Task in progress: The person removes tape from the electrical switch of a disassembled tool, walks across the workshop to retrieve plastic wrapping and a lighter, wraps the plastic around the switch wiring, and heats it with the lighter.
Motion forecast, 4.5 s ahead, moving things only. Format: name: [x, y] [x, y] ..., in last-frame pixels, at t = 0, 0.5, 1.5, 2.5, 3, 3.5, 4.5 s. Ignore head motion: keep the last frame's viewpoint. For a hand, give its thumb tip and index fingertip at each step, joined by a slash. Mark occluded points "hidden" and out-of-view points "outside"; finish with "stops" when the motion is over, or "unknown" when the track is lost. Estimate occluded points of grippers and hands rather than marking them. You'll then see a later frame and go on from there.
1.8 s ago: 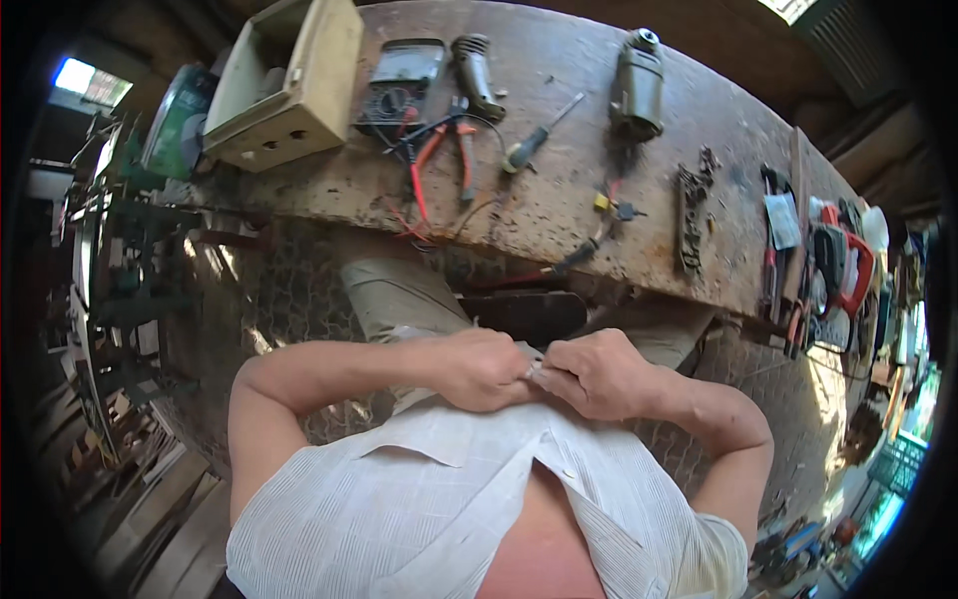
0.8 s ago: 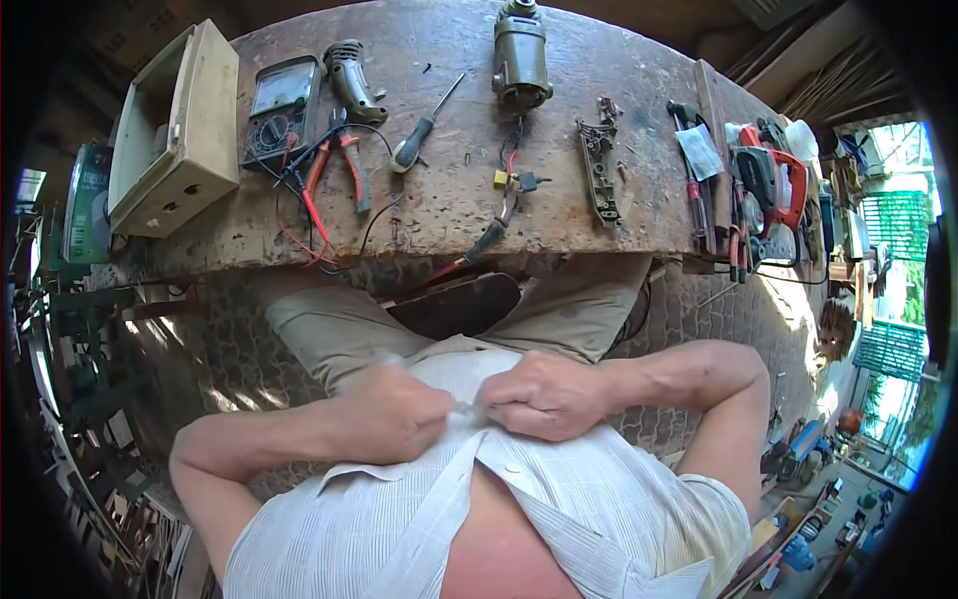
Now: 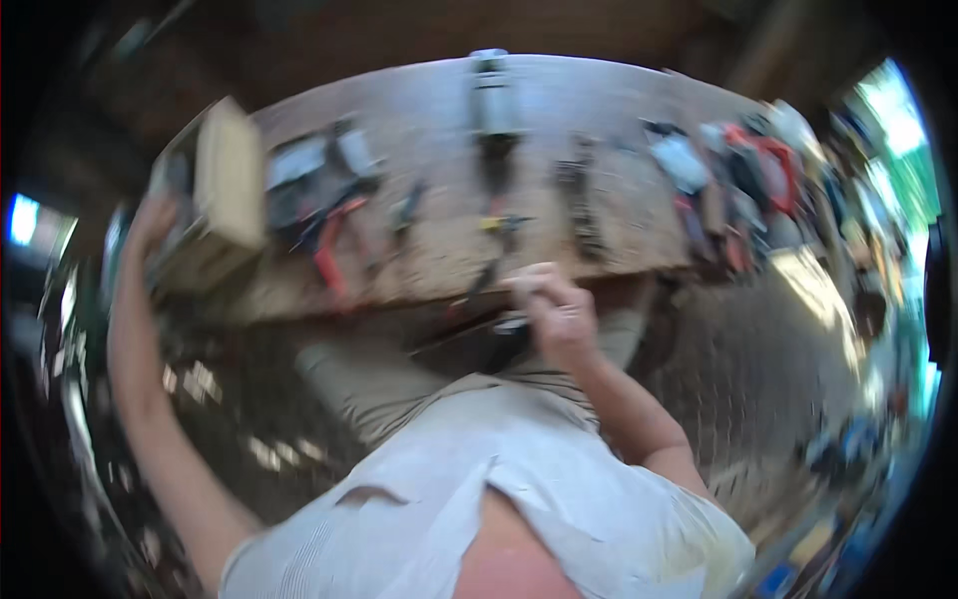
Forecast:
clear plastic strip: [524, 282] [502, 291] [479, 363] [383, 349] [373, 473] [579, 580] [794, 485]
left hand: [171, 201]/[168, 194] [322, 235]/[306, 189] [464, 368]/[470, 374] [362, 344]/[367, 343] [357, 475]/[364, 476] [577, 576]/[568, 578] [795, 485]/[790, 484]
right hand: [523, 292]/[510, 286] [542, 281]/[537, 272] [491, 355]/[479, 343] [376, 367]/[395, 333] [387, 479]/[383, 479] outside/[580, 585] [743, 552]/[735, 551]

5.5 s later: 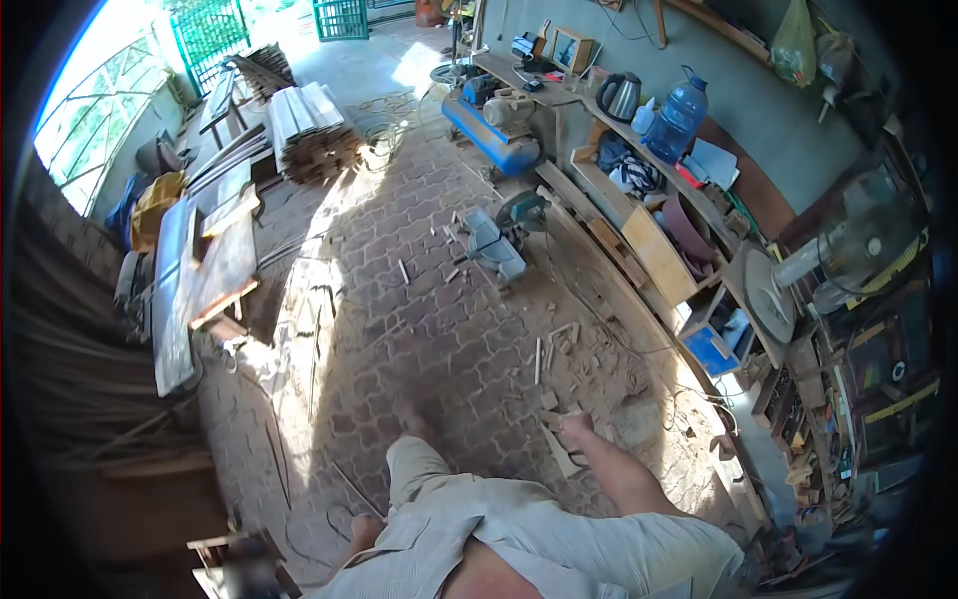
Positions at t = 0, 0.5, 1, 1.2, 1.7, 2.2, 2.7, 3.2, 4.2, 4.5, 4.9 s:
yellow lighter: hidden hidden hidden [519, 58] [519, 58] [519, 58] [523, 60] [516, 50] [402, 182] [364, 267] [382, 387]
left hand: [377, 517]/[376, 519] [332, 304]/[332, 306] [359, 239]/[357, 242] [375, 221]/[372, 225] [371, 131]/[369, 131] [389, 102]/[389, 102] [412, 112]/[409, 113] [444, 112]/[443, 115] [475, 182]/[480, 181] [504, 236]/[506, 238] [561, 392]/[560, 393]
right hand: [562, 427]/[559, 429] [499, 330]/[501, 331] [504, 170]/[506, 173] [519, 94]/[524, 96] [551, 100]/[555, 93] [547, 91]/[546, 91] [528, 83]/[531, 85] [515, 69]/[518, 72] [404, 187]/[408, 196] [371, 262]/[366, 259] [394, 387]/[391, 374]

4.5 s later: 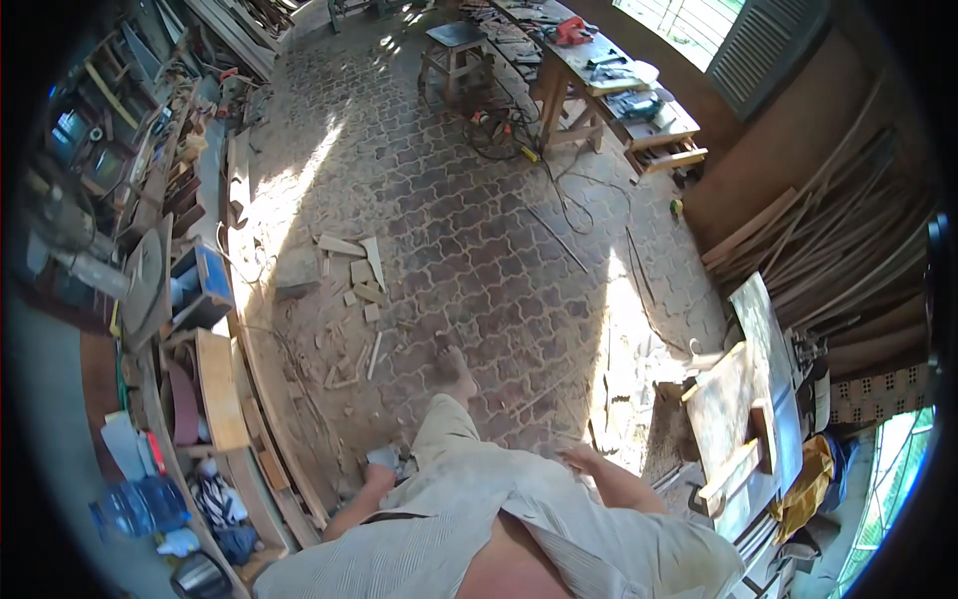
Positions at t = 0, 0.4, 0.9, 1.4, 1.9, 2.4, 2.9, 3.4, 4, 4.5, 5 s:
yellow lighter: [563, 445] [538, 305] [503, 160] [479, 76] [509, 19] [521, 10] stops
left hand: [390, 478]/[388, 476] [363, 275]/[365, 278] [353, 204]/[350, 208] [358, 89]/[353, 93] outside outside outside stops
right hand: [555, 453]/[561, 459] [527, 302]/[529, 317] [521, 183]/[524, 190] [478, 75]/[482, 78] [508, 18]/[512, 19] [514, 7]/[516, 5] [501, 7]/[505, 5] [510, 7]/[519, 6] [464, 29]/[463, 33] [506, 4]/[511, 8] outside

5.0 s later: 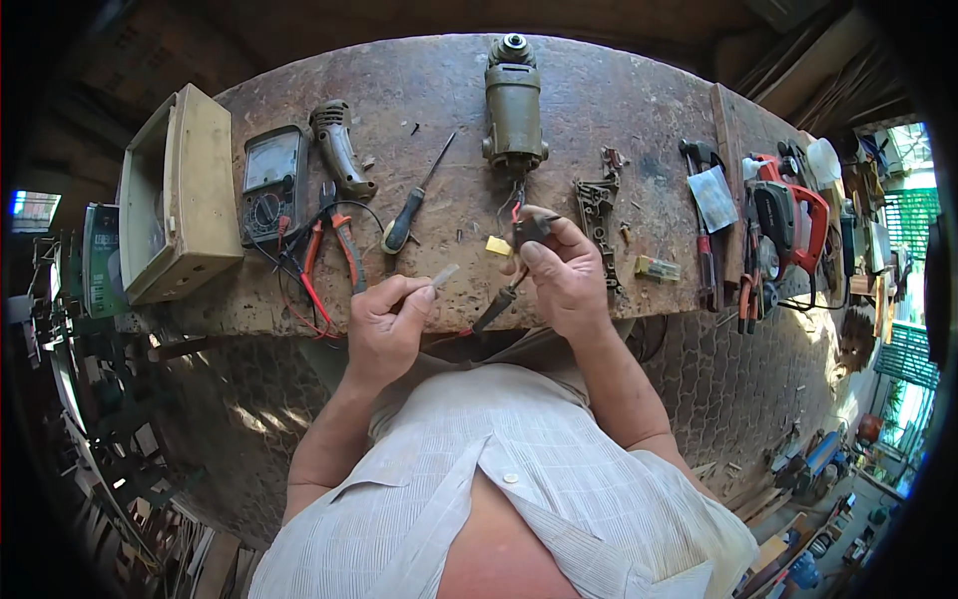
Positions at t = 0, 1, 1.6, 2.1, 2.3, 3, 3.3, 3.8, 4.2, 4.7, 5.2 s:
clear plastic strip: [443, 277] [452, 217] [459, 214] [459, 218] [462, 221] [462, 222] [459, 225] [459, 220] [460, 219] [458, 225] [455, 227]
black switch with wiring: [528, 232] [473, 213] [465, 218] [465, 222] [470, 224] [474, 219] [472, 222] [469, 223] [472, 220] [474, 224] [464, 231]
left hand: [426, 290]/[432, 292] [428, 234]/[432, 222] [448, 227]/[452, 225] [453, 229]/[452, 225] [451, 244]/[451, 243] [453, 238]/[453, 240] [447, 236]/[446, 241] [445, 227]/[439, 242] [452, 228]/[446, 243] [445, 229]/[433, 243] [452, 198]/[443, 191]
right hand: [527, 246]/[523, 211] [470, 239]/[483, 217] [466, 243]/[473, 207] [464, 244]/[468, 210] [465, 238]/[472, 214] [472, 237]/[479, 212] [471, 239]/[476, 214] [464, 240]/[475, 211] [469, 237]/[470, 209] [472, 235]/[474, 216] [466, 248]/[466, 228]

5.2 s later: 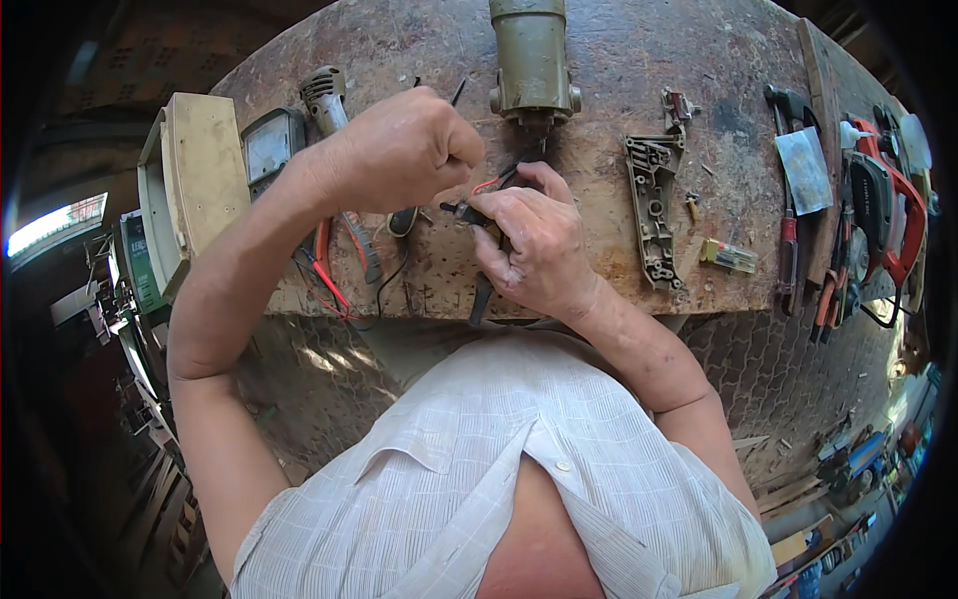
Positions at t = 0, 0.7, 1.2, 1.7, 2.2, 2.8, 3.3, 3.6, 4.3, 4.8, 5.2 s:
clear plastic strip: [465, 207] [461, 225] [470, 213] [467, 214] [464, 216] [473, 210] [475, 215] [460, 226] [467, 218] [472, 213] [475, 207]
black switch with wiring: [473, 214] [478, 214] [481, 214] [479, 217] [479, 214] [484, 214] [487, 208] [495, 205] [487, 209] stops
left hand: [457, 172]/[445, 165] [455, 258]/[445, 271] [442, 218]/[445, 227] [459, 194]/[442, 200] [456, 232]/[453, 233] [452, 207]/[456, 206] [463, 227]/[470, 231] [460, 236]/[444, 227] [463, 220]/[469, 213] [459, 228]/[466, 223] [458, 216]/[463, 218]
right hand: [484, 228]/[479, 207] [483, 222]/[483, 201] [489, 222]/[486, 202] [489, 226]/[480, 205] [484, 225]/[484, 205] [491, 225]/[485, 203] [501, 219]/[477, 191] [502, 214]/[485, 185] [492, 215]/[478, 190] [492, 219]/[483, 196] [493, 218]/[485, 197]

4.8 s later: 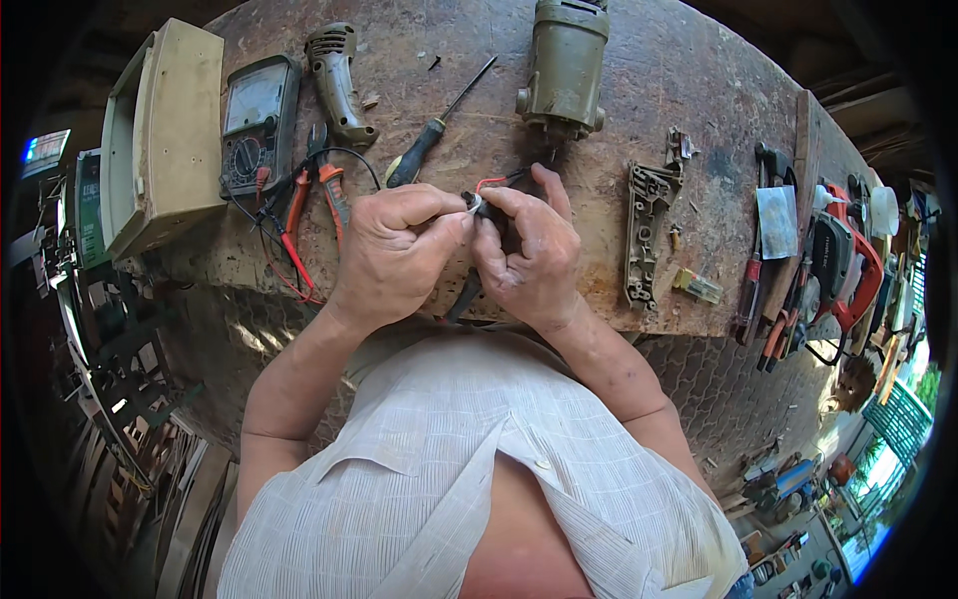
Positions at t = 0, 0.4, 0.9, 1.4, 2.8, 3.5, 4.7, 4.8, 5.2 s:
clear plastic strip: [474, 207] [476, 201] [470, 197] [489, 198] [509, 197] [497, 202] [478, 213] stops
black switch with wiring: [486, 208] [488, 206] [490, 206] [502, 201] [515, 196] [508, 211] [489, 219] stops
left hand: [460, 220]/[466, 216] [457, 207]/[459, 210] [463, 205]/[460, 207] [480, 213]/[476, 214] [487, 213]/[478, 220] [484, 206]/[477, 215] [478, 240]/[478, 246] [478, 235]/[476, 243] [476, 228]/[473, 236]
right hand: [490, 216]/[490, 192] [491, 216]/[492, 193] [490, 221]/[491, 198] [488, 215]/[500, 198] [513, 205]/[520, 186] [503, 220]/[511, 201] [485, 224]/[498, 221] [484, 224]/[497, 214] [487, 221]/[497, 200]

